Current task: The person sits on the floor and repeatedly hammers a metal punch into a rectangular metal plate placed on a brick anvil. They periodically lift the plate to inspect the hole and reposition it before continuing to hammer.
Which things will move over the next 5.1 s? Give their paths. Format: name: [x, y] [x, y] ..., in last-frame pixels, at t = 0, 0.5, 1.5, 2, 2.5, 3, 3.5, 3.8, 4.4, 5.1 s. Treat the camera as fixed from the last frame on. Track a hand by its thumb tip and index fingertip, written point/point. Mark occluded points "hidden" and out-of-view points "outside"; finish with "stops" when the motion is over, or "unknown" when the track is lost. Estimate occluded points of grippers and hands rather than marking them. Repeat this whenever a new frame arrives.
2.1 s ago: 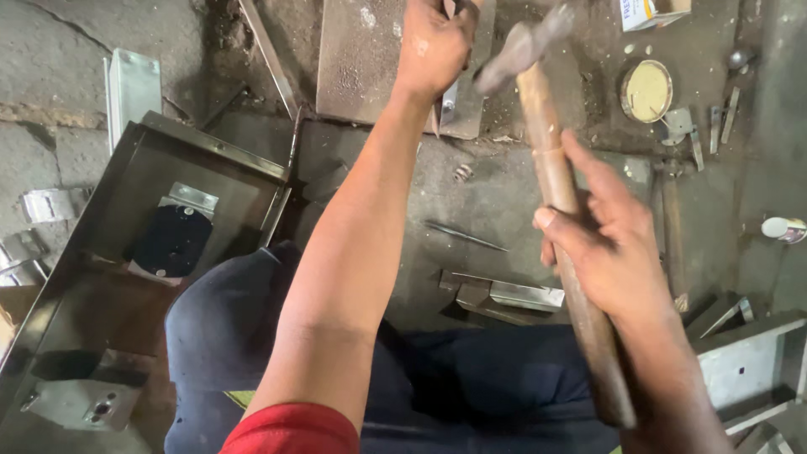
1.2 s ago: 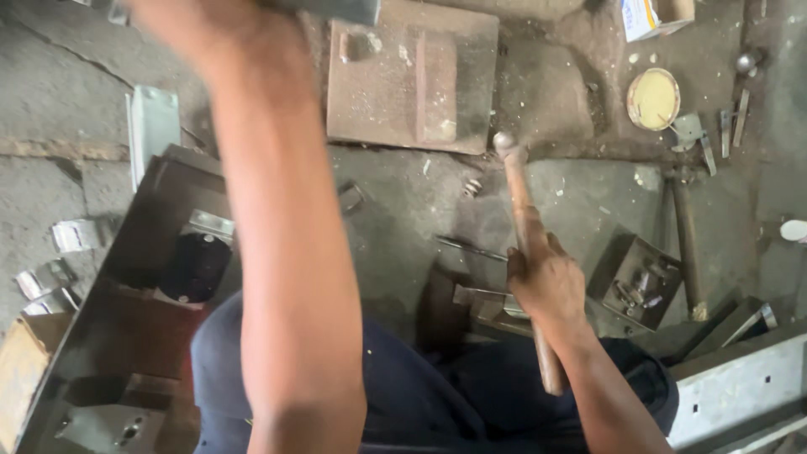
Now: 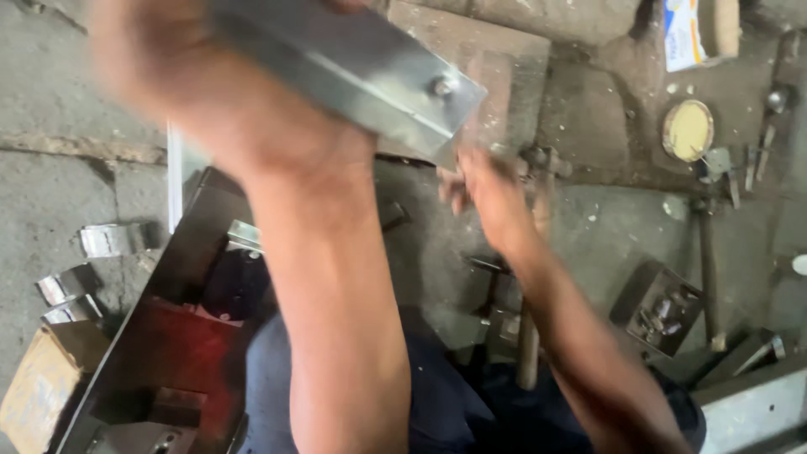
ball-peen hammer with wooden handle: [536, 252] [629, 285] outside outside [670, 298] [625, 277] [585, 253] [610, 234] stops
bent rectangular metal plate: [353, 69] [480, 98] [482, 93] [485, 98] [434, 88] [431, 105] [442, 102] [454, 95] [451, 96] [441, 99]
small cylindrical metal pin: [449, 187] [464, 194] [501, 214] [501, 214] [501, 214] [501, 214] [501, 214] [500, 187] [498, 141] [503, 139]
left hand: outside [496, 14]/[500, 23] [513, 37]/[486, 46] [504, 36]/[484, 50] [407, 2]/[420, 23] [390, 32]/[411, 55] [409, 17]/[425, 42] [430, 2]/[449, 24] [427, 14]/[439, 30] [408, 24]/[419, 37]
right hand: [459, 160]/[450, 166] [511, 223]/[549, 199] [552, 234]/[562, 173] [528, 248]/[543, 185] [520, 265]/[547, 214] [498, 244]/[521, 188] [532, 225]/[553, 185] [469, 210]/[473, 199] [473, 139]/[469, 115] [460, 142]/[465, 117]

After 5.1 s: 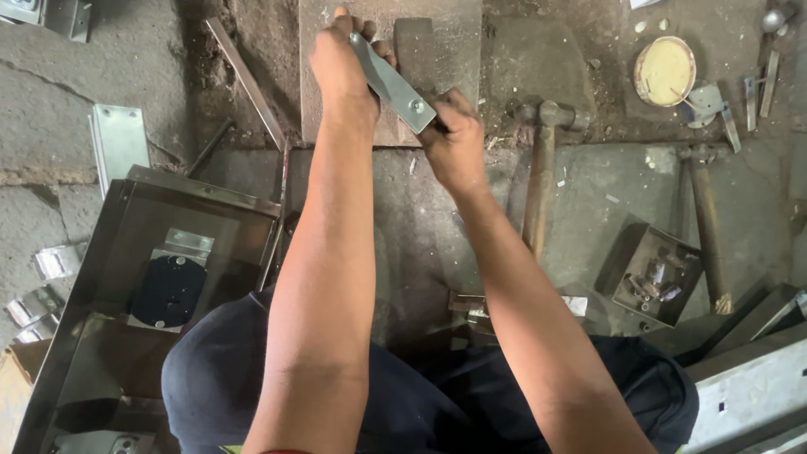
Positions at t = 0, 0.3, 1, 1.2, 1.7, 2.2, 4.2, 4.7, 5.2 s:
ball-peen hammer with wooden handle: [537, 208] [537, 208] [537, 208] [529, 227] [483, 247] [474, 226] [473, 209] [479, 232] [517, 244]
bent rectangular metal plate: [392, 84] [396, 84] [390, 89] [392, 85] [397, 84] [397, 84] hidden hidden [387, 53]
small cylindrical metal pin: [438, 122] [432, 125] [420, 132] hidden hidden hidden hidden hidden hidden
left hand: [341, 11]/[356, 23] [360, 13]/[359, 16] [344, 29]/[339, 28] [346, 19]/[342, 27] [348, 19]/[346, 28] [354, 26]/[352, 29] unknown
right hand: [419, 128]/[417, 101] [421, 126]/[415, 96] [500, 164]/[551, 122] [512, 215]/[543, 200] [499, 251]/[493, 228] [493, 236]/[488, 216] [491, 239]/[486, 212] [482, 256]/[477, 237] [501, 253]/[499, 226]

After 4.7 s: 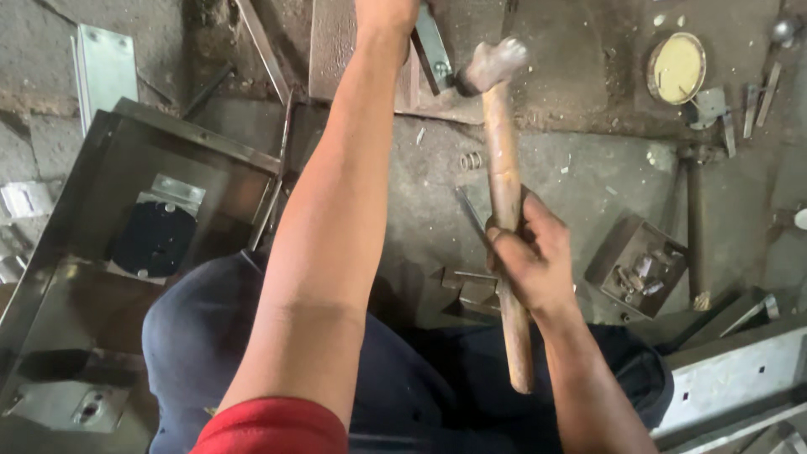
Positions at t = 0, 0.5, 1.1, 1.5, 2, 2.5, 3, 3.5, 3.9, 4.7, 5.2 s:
ball-peen hammer with wooden handle: [506, 202] [527, 218] [515, 174] [512, 163] [517, 199] [522, 213] [515, 214] [540, 262] [624, 396] [517, 237] [479, 247]
bent rectangular metal plate: hidden [417, 6] [429, 29] [426, 27] [416, 13] [396, 181] [558, 39] [655, 135] [748, 264] [391, 127] [406, 105]
right hand: [495, 231]/[492, 211] [512, 231]/[511, 204] [489, 203]/[537, 128] [491, 187]/[539, 115] [497, 215]/[535, 146] [502, 221]/[531, 165] [493, 217]/[522, 159] [529, 210]/[555, 172] [746, 323]/[656, 296] [497, 249]/[502, 216] [466, 283]/[482, 233]

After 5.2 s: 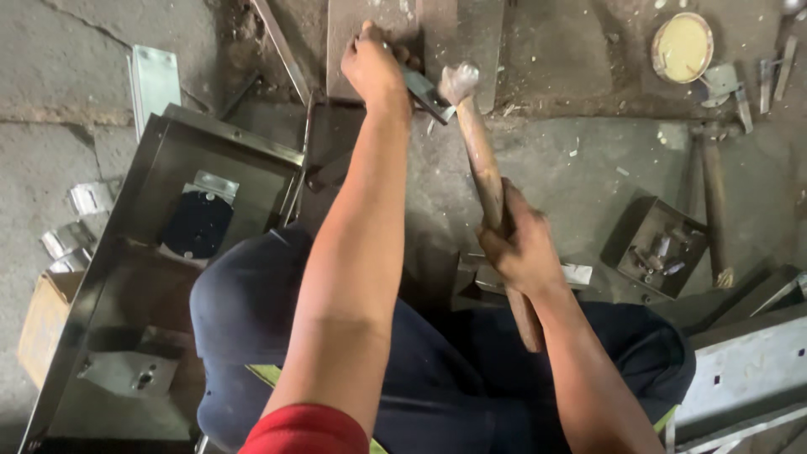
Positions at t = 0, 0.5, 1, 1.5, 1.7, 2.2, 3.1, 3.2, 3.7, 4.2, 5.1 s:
ball-peen hammer with wooden handle: [489, 195] [492, 179] [504, 166] [494, 182] [538, 170] [541, 187] [558, 168] stops
bent rectangular metal plate: [419, 88] [425, 84] [424, 72] [420, 80] [429, 51] [482, 33] [594, 157] [608, 170] [601, 190] [469, 58] [496, 117]
slim pointed metal punch: [492, 199] [492, 199] [492, 199] [492, 199] [492, 199] [492, 199] hidden hidden hidden [492, 189] [599, 168]
left hand: [366, 26]/[380, 40] [367, 22]/[383, 33] [360, 20]/[375, 32] [361, 22]/[378, 28] outside outside [620, 31]/[628, 88] [628, 45]/[634, 97] [638, 54]/[647, 97] outside [489, 22]/[494, 33]
right hand: [481, 232]/[492, 186] [487, 218]/[497, 177] [491, 224]/[496, 186] [488, 220]/[494, 179] [520, 202]/[523, 188] [528, 198]/[532, 194] [596, 194]/[556, 217] [612, 196]/[572, 193] [558, 227]/[582, 205] [486, 196]/[500, 180] [616, 170]/[603, 165]

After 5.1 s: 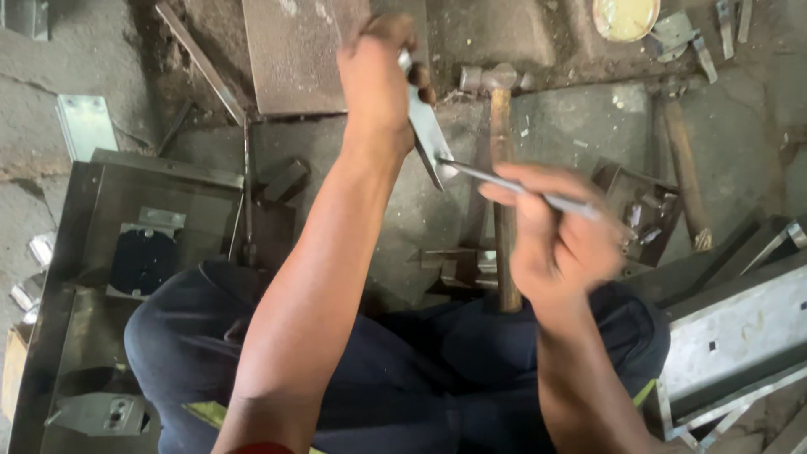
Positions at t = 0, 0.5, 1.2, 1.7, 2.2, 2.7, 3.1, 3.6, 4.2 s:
bent rectangular metal plate: [426, 126] [427, 137] [433, 133] [435, 120] [430, 156] [519, 199] [542, 203] [492, 169] [348, 93]
slim pointed metal punch: [520, 188] [516, 187] [606, 219] [619, 211] [448, 237] hidden hidden hidden [443, 193]
small cylindrical metal pin: hidden hidden hidden hidden hidden hidden hidden [459, 225] [546, 199]
left hand: [398, 24]/[408, 35] [405, 32]/[413, 42] [408, 38]/[415, 49] [415, 31]/[419, 41] [382, 36]/[409, 67] [499, 76]/[510, 112] [510, 74]/[534, 98] [450, 21]/[480, 60] outside/[299, 3]
right hand: [533, 192]/[525, 183] [523, 188]/[524, 186] [562, 202]/[547, 187] [557, 197]/[550, 182] [457, 198]/[462, 186] [549, 200]/[497, 219] [610, 222]/[536, 214] [459, 238]/[468, 221] [521, 211]/[553, 184]

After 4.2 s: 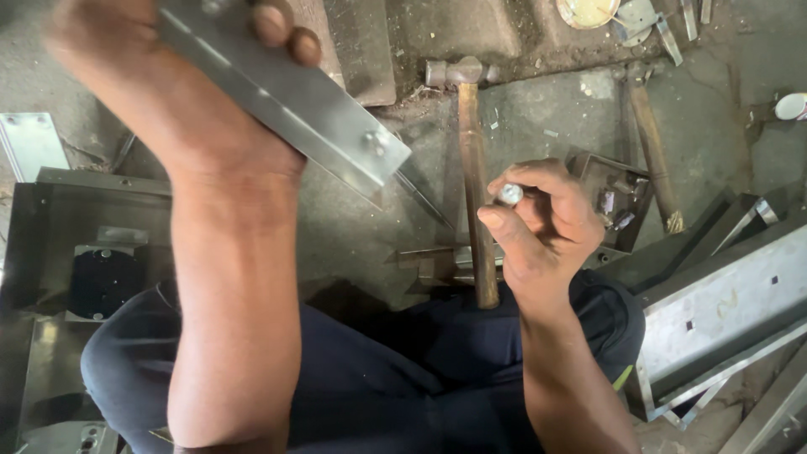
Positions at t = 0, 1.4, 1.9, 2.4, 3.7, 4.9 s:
ball-peen hammer with wooden handle: [474, 183] [470, 180] [356, 142] [365, 156] [477, 167] [473, 150]
bent rectangular metal plate: [288, 95] [288, 68] [295, 77] [305, 77] [292, 72] [280, 45]
small cylindrical metal pin: [509, 194] [413, 180] [413, 180] [413, 180] [413, 180] [340, 71]
left hand: outside [208, 49]/[224, 44] [202, 35]/[226, 37] [210, 37]/[229, 40] [198, 33]/[215, 38] outside
right hand: [484, 208]/[514, 179] [454, 166]/[462, 152] [378, 176]/[361, 106] [384, 188]/[363, 134] [469, 154]/[485, 105] [331, 79]/[331, 41]

